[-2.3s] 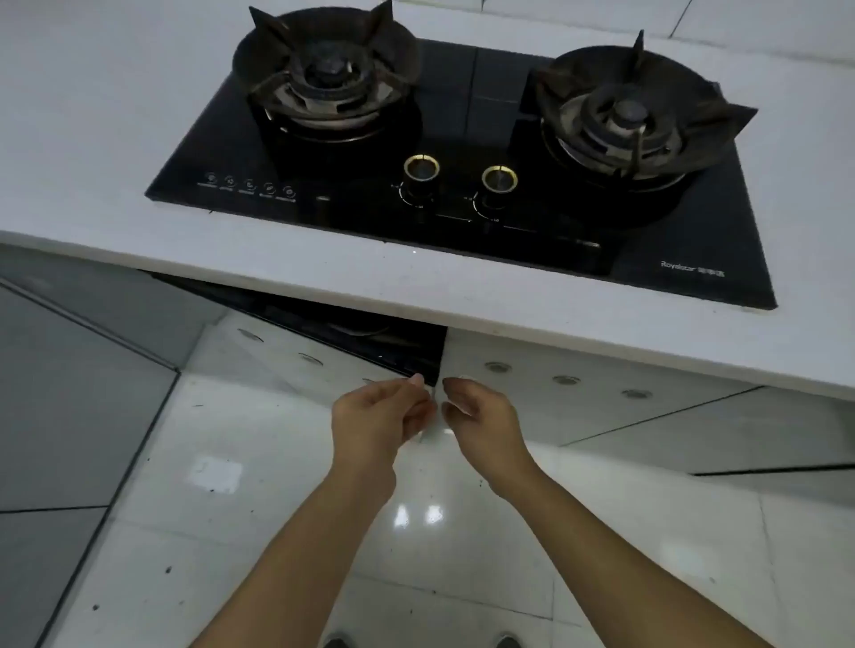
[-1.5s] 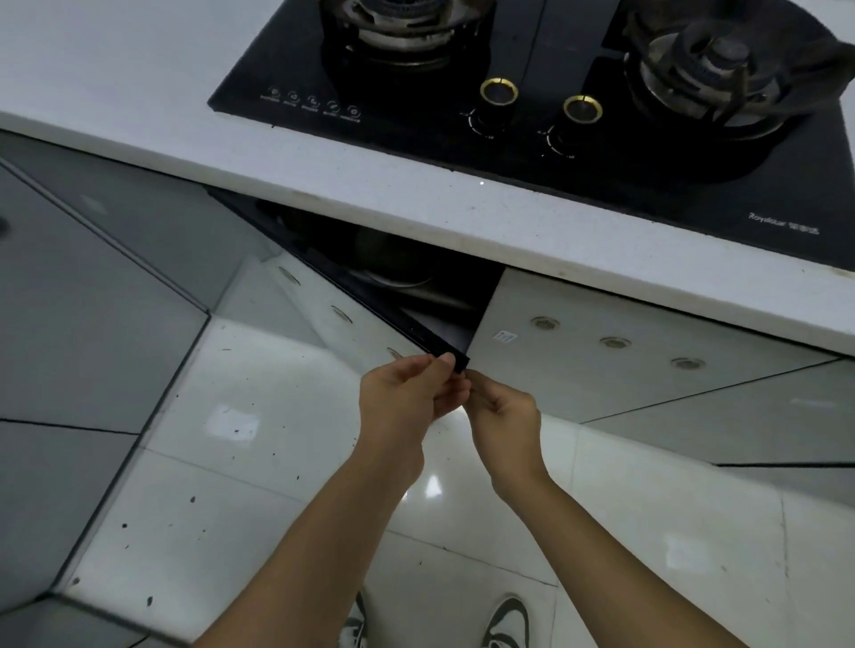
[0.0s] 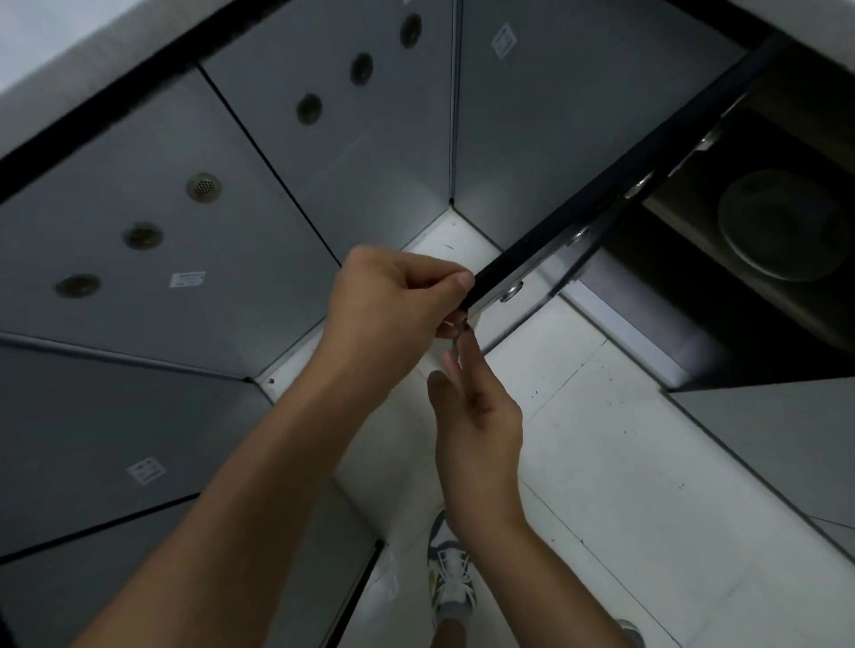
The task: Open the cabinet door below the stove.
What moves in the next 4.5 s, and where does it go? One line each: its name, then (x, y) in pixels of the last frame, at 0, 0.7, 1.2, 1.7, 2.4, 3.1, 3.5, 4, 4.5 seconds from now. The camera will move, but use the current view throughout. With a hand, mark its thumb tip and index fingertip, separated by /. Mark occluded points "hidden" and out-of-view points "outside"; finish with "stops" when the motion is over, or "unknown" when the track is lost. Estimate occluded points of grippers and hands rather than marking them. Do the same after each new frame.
gray cabinet door with black trim: (588, 240) (726, 276) (459, 261) stops
gray cabinet door with black trim: (782, 448) (782, 448) (782, 448) (782, 448) outside outside outside outside outside
left hand: (460, 278)/(479, 278) (621, 268)/(605, 270) outside outside outside outside outside outside outside
right hand: (437, 377)/(460, 321) (647, 432)/(651, 387) outside outside outside outside outside outside outside

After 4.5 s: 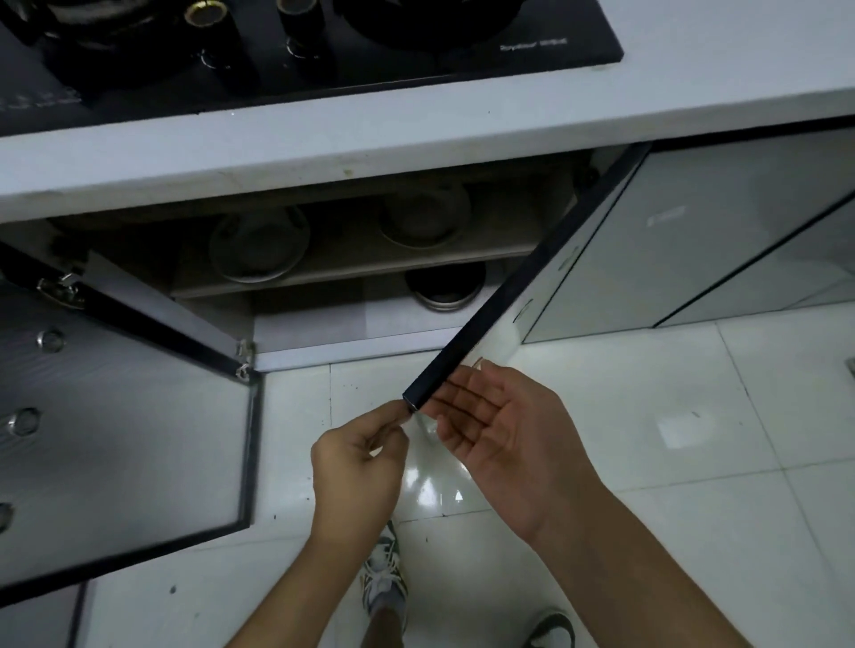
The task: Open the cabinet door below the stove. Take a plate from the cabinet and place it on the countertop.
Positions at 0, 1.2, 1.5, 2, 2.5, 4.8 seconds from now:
gray cabinet door with black trim: (528, 301) (835, 403) (803, 383) (765, 344) (632, 370) (632, 370)
left hand: (389, 439)/(412, 402) (826, 573)/outside (729, 519)/(751, 470) (567, 430)/(579, 385) (396, 328)/(401, 297) (372, 234)/(374, 226)
right hand: (474, 365)/(437, 369) outside outside outside (522, 249)/(512, 235) (467, 218)/(465, 220)

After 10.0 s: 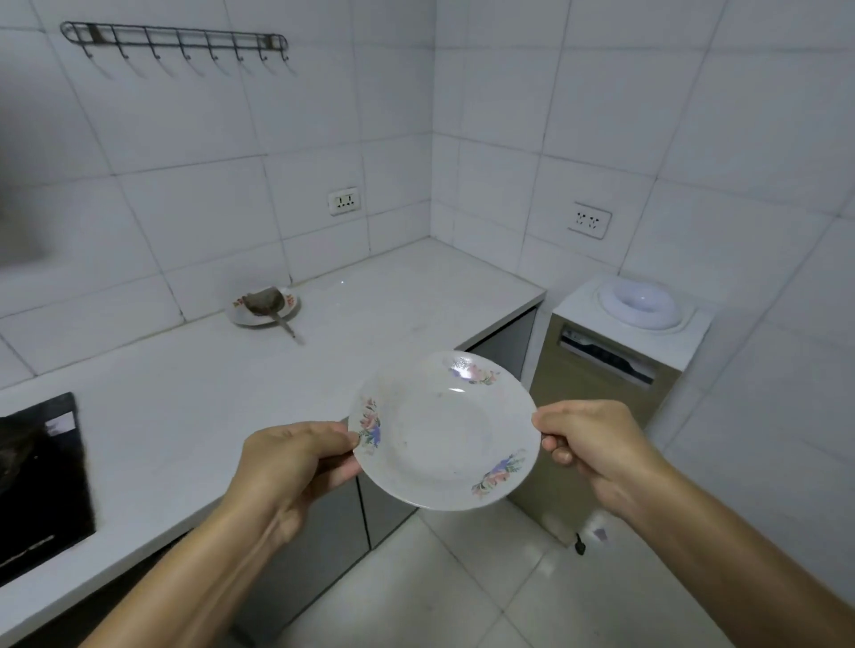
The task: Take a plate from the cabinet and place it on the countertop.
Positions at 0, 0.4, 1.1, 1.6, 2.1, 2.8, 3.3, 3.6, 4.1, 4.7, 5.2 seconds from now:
white plate with blue and pink flowers: (445, 430) (465, 347) (485, 273) (493, 270) (495, 281) stops
left hand: (353, 443)/(353, 441) (402, 346)/(402, 343) (448, 270)/(447, 268) (465, 264)/(462, 262) (470, 275)/(469, 273) (471, 279)/(471, 276) (471, 280)/(470, 277) (473, 277)/(472, 276) (474, 260)/(468, 258) (483, 238)/(477, 229) (492, 260)/(472, 252)
right hand: (536, 424)/(528, 424) (532, 344)/(527, 347) (528, 269)/(525, 270) (524, 271)/(521, 269) (525, 286)/(521, 285) (528, 285)/(525, 289) (528, 286)/(526, 290) (526, 283)/(526, 281) (526, 270)/(526, 271) (496, 241)/(497, 233) (488, 257)/(476, 238)

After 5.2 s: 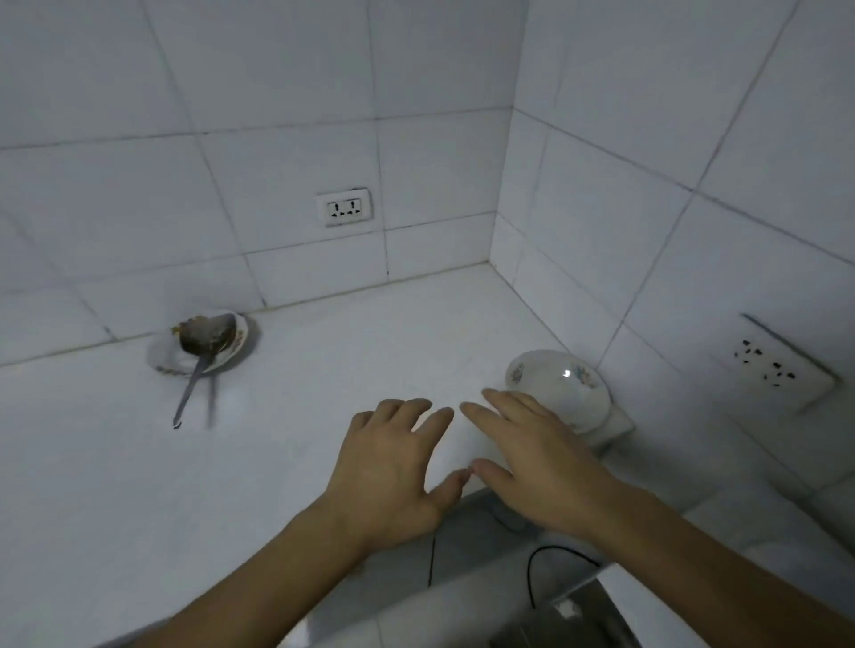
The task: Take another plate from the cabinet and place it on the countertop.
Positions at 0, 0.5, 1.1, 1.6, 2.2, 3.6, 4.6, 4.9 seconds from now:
left hand: (463, 475)/(444, 419) outside/(154, 636) outside unknown
right hand: (465, 455)/(459, 391) outside/(188, 591) outside unknown

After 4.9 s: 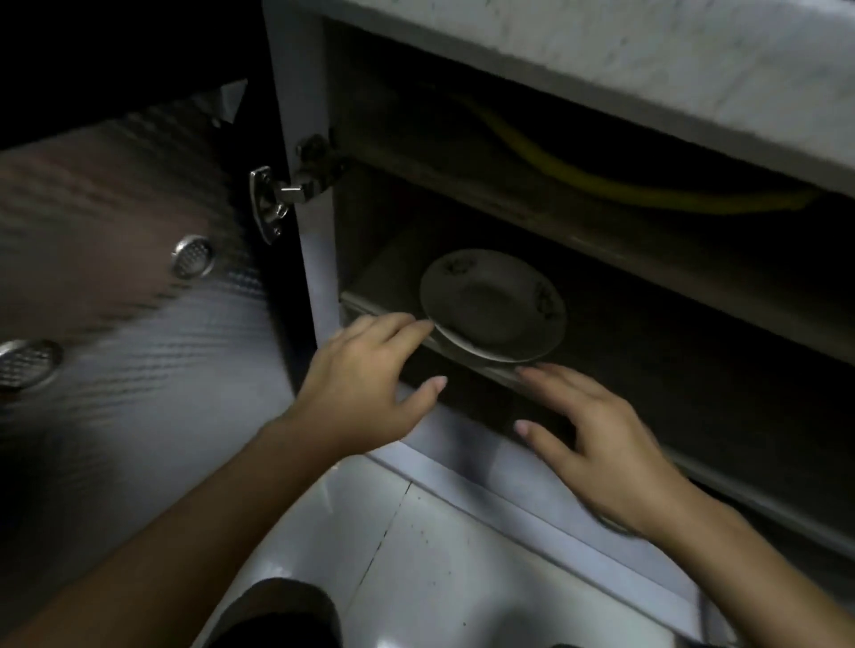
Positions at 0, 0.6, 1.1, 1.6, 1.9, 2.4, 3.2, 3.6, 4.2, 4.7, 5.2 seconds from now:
white plate with pink and green flowers: (493, 306) (493, 306) (493, 310) (493, 314) (492, 332) (489, 383) hidden hidden hidden hidden hidden
left hand: (437, 379)/(424, 328) (417, 299)/(416, 296) (417, 299)/(414, 283) (422, 311)/(411, 291) (411, 335)/(412, 330) (333, 419)/(348, 415) unknown
right hand: (518, 423)/(511, 360) (570, 331)/(566, 327) (568, 326)/(565, 338) (563, 336)/(566, 336) (569, 355)/(575, 357) (625, 404)/(621, 394) unknown

